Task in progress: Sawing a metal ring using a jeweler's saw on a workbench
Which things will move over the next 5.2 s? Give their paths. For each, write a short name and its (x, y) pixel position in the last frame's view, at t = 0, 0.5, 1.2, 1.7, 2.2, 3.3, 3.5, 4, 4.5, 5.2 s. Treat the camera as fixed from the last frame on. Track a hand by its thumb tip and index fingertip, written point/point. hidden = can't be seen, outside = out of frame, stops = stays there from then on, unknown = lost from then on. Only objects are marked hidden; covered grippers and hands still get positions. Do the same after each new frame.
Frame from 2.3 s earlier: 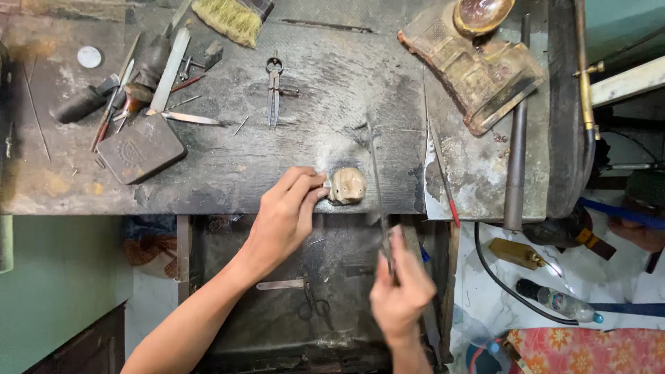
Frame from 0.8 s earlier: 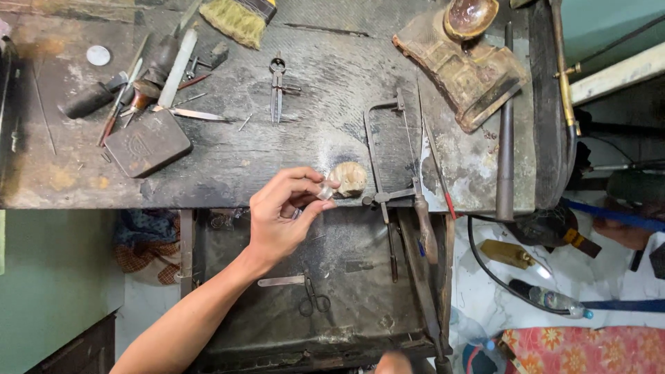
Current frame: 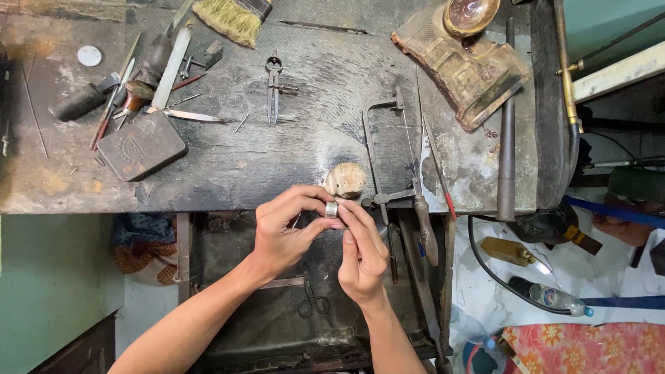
silver metal ring: (331, 210) (335, 214) (338, 212) (343, 220) (344, 221) (343, 213) stops
left hand: (342, 215)/(328, 215) (345, 223)/(331, 220) (344, 223)/(337, 215) (351, 233)/(346, 216) (352, 233)/(349, 218) (351, 226)/(345, 200) (350, 226)/(345, 201) (350, 225)/(338, 213) (352, 224)/(346, 207) (349, 219)/(351, 208)
right hand: (350, 231)/(341, 209) (348, 226)/(344, 208) (341, 225)/(346, 210) (345, 227)/(352, 218) (347, 226)/(355, 219) (343, 219)/(354, 210) (344, 219)/(352, 210) (345, 217)/(351, 210) (344, 218)/(351, 210) (346, 216)/(347, 217)

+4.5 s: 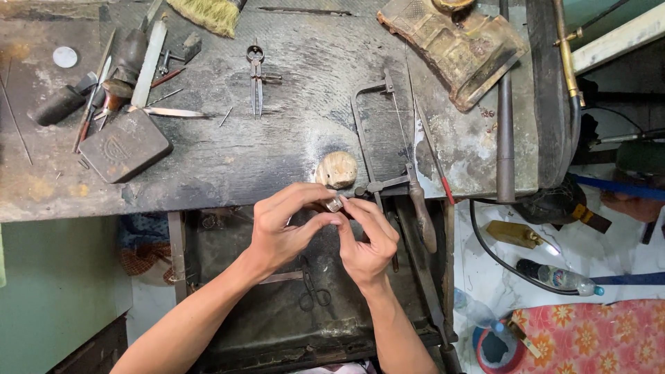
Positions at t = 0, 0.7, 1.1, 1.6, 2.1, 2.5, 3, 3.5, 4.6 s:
silver metal ring: (334, 205) (335, 205) (288, 171) (286, 175) (286, 175) (286, 175) (286, 175) (286, 175) (317, 165)
jeweler's saw: (395, 164) (395, 164) (395, 164) (395, 164) (395, 164) (393, 170) (331, 196) (319, 212) (390, 200)
white wax stick: (149, 64) (149, 64) (149, 64) (149, 64) (149, 64) (146, 60) (268, 173) (258, 176) (139, 73)
left hand: (341, 215)/(334, 198) (338, 210)/(339, 198) (297, 198)/(288, 186) (302, 285)/(315, 288) (144, 93)/(122, 94) (144, 90)/(126, 93) (249, 198)/(254, 201) (240, 185)/(245, 192) (319, 171)/(319, 155)
right hand: (334, 209)/(341, 201) (337, 207)/(337, 208) (368, 218)/(371, 215) (315, 275)/(298, 265) (422, 219)/(441, 205) (417, 208)/(421, 190) (331, 257)/(327, 231) (332, 265)/(332, 245) (374, 251)/(377, 225)

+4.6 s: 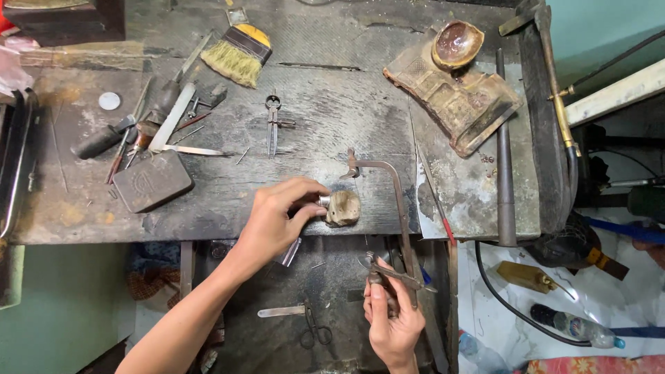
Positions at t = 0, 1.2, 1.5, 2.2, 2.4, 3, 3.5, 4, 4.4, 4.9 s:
jeweler's saw: (393, 237) (386, 230) (370, 217) (348, 208) (345, 208) (327, 211) (327, 211) (338, 207) (322, 209) (322, 237)
left hand: (325, 207)/(326, 193) (318, 201)/(317, 192) (331, 214)/(320, 204) (320, 210)/(324, 203) (320, 211)/(320, 206) (317, 204)/(318, 199) (315, 205)/(315, 205) (319, 208)/(320, 205) (316, 210)/(315, 213) (315, 208)/(318, 212)
right hand: (376, 287)/(380, 261) (368, 283)/(375, 256) (352, 290)/(366, 251) (337, 272)/(342, 251) (335, 270)/(341, 249) (336, 266)/(340, 243) (339, 263)/(341, 243) (340, 264)/(340, 247) (331, 265)/(336, 246) (342, 289)/(343, 265)

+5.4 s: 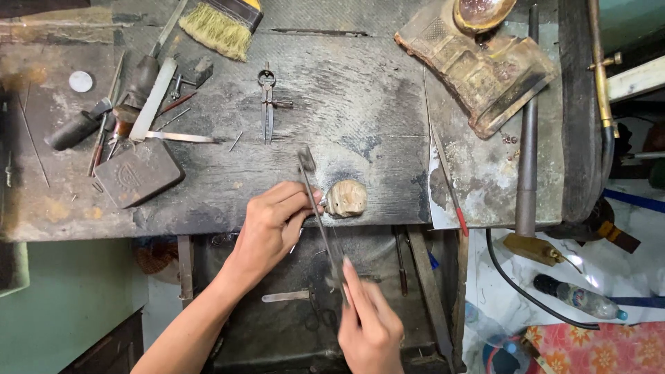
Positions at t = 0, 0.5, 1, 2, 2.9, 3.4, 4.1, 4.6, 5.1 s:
jeweler's saw: (324, 234) (319, 207) (333, 233) (328, 217) (348, 208) (348, 193) (342, 217) (346, 224) (340, 195)
right hand: (345, 285)/(345, 261) (340, 262)/(341, 235) (351, 289)/(352, 261) (347, 275)/(348, 250) (350, 275)/(350, 254) (340, 264)/(342, 241) (334, 284)/(339, 260) (337, 293)/(342, 268) (333, 268)/(336, 242)

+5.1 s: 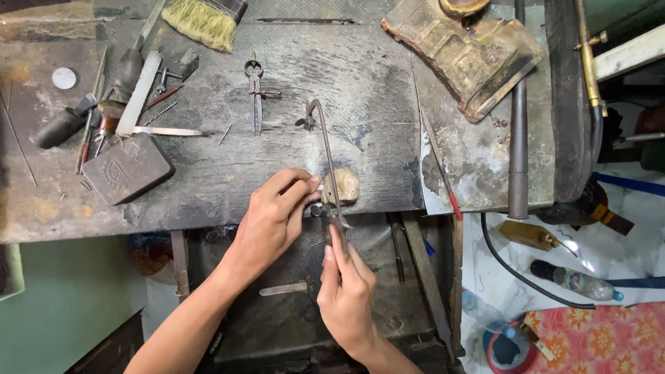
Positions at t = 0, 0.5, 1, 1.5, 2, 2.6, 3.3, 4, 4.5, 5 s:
jeweler's saw: (334, 185) (339, 222) (336, 196) (337, 195) (343, 225) (338, 199) (337, 195) (337, 197) (343, 225) (340, 192)
right hand: (329, 258)/(331, 231) (334, 286)/(337, 260) (333, 267)/(336, 242) (333, 266)/(335, 241) (339, 285)/(342, 261) (334, 269)/(336, 245) (332, 267)/(337, 243) (333, 267)/(337, 245) (337, 284)/(343, 262) (335, 265)/(338, 242)

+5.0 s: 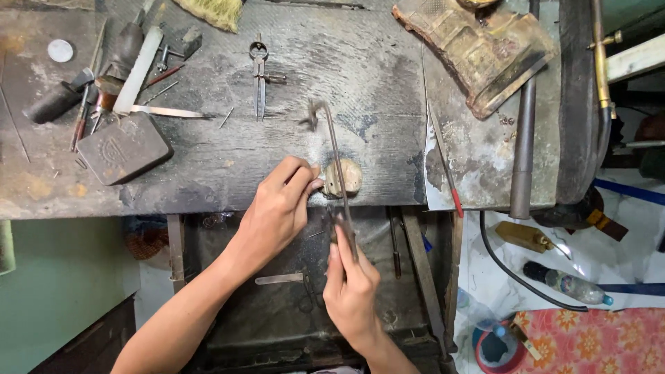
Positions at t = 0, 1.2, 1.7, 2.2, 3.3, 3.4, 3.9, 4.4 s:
jeweler's saw: (341, 183) (339, 190) (321, 189) (321, 199) (313, 200) (321, 218) (310, 187) (312, 201)
right hand: (334, 256)/(337, 233) (340, 253)/(340, 231) (333, 247)/(337, 225) (336, 264)/(338, 237) (341, 261)/(339, 230) (348, 276)/(345, 244) (337, 255)/(336, 222) (340, 264)/(340, 230)

